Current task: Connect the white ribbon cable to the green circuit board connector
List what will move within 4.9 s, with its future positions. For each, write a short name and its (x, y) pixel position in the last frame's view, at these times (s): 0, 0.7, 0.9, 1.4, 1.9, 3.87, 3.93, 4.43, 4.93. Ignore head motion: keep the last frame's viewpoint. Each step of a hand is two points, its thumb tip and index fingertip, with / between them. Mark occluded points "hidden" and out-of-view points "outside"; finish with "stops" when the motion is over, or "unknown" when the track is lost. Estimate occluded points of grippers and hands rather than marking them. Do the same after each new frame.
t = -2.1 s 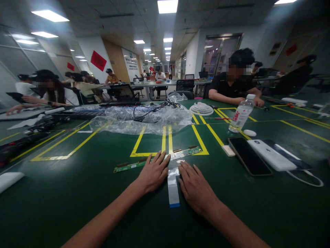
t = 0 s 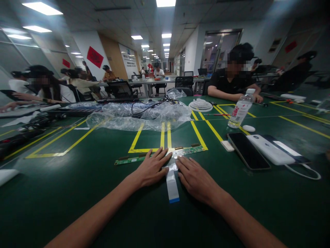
long green circuit board: (159, 156) (158, 155) (157, 156) (156, 156) (153, 160) (84, 162) (83, 163) (80, 163) (81, 162)
white ribbon cable with blue tip: (172, 180) (174, 179) (174, 180) (174, 182) (174, 184) (105, 161) (104, 161) (107, 159) (120, 164)
left hand: (169, 168)/(173, 153) (170, 166)/(173, 153) (169, 166)/(172, 153) (167, 164)/(170, 154) (161, 159)/(166, 154) (97, 158)/(95, 151) stops
right hand: (179, 174)/(174, 162) (179, 172)/(174, 160) (179, 170)/(173, 161) (178, 176)/(172, 171) (178, 179)/(178, 184) (181, 176)/(180, 181) stops

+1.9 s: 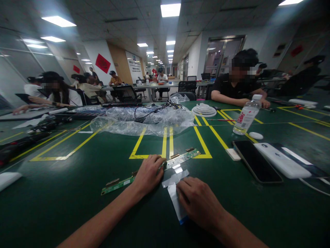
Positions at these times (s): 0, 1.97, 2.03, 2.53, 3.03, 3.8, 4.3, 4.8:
long green circuit board: (154, 169) (83, 168) (83, 168) (80, 169) stops
white ribbon cable with blue tip: (176, 194) (105, 166) (105, 165) (108, 164) (120, 170) (146, 182) (174, 186) (176, 186)
left hand: (162, 167)/(167, 161) (97, 163)/(97, 156) stops
right hand: (180, 190)/(180, 195) (183, 186)/(181, 192) (182, 186)/(181, 192) (182, 186)/(182, 192) (182, 186)/(182, 192) (183, 186)/(182, 191) (183, 185)/(175, 176) (183, 187)/(177, 172)

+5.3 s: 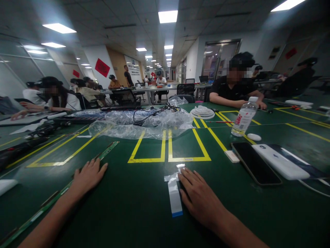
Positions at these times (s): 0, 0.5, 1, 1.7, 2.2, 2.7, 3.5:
long green circuit board: (82, 175) (119, 172) (161, 165) stops
left hand: (106, 162)/(102, 159) (140, 170)/(140, 158) (176, 176)/(178, 162) (172, 177)/(178, 164) (174, 180)/(180, 165) (173, 181)/(179, 166) (175, 182)/(180, 166)

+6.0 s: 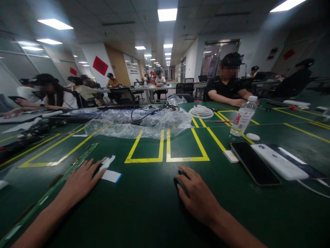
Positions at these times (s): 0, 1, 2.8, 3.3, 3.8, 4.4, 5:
long green circuit board: (64, 178) (64, 178) hidden hidden (99, 173) (130, 166) (144, 166)

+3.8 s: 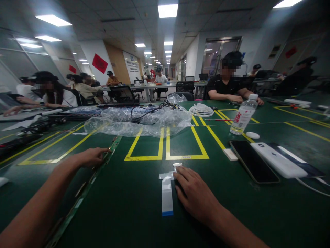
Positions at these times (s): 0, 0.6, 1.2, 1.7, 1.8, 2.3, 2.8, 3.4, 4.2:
long green circuit board: (98, 170) (129, 164) (143, 164) (154, 163) (156, 163) stops
left hand: (100, 159)/(109, 152) (136, 162)/(145, 154) (150, 165)/(156, 159) (161, 176)/(169, 161) (163, 177)/(171, 162) (165, 180)/(173, 165) (165, 180)/(173, 164) (163, 182)/(173, 165) (165, 177)/(171, 166)
right hand: (177, 188)/(172, 173) (177, 188)/(172, 172) (178, 187)/(173, 172) (177, 187)/(172, 171) (177, 187)/(172, 171) (177, 187)/(173, 170) (178, 185)/(173, 170) (178, 183)/(173, 170) (184, 175)/(178, 168)

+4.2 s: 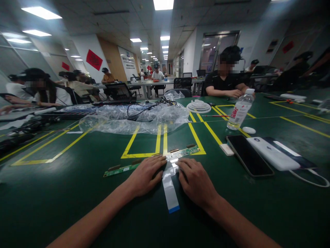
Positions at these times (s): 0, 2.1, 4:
long green circuit board: (154, 161) (61, 179) (65, 177)
white ribbon cable with blue tip: (169, 186) (98, 171) (168, 184)
left hand: (162, 173)/(168, 162) (87, 175)/(82, 166) (105, 166)/(98, 161)
right hand: (180, 171)/(175, 164) (177, 173)/(172, 167) (176, 179)/(171, 165)

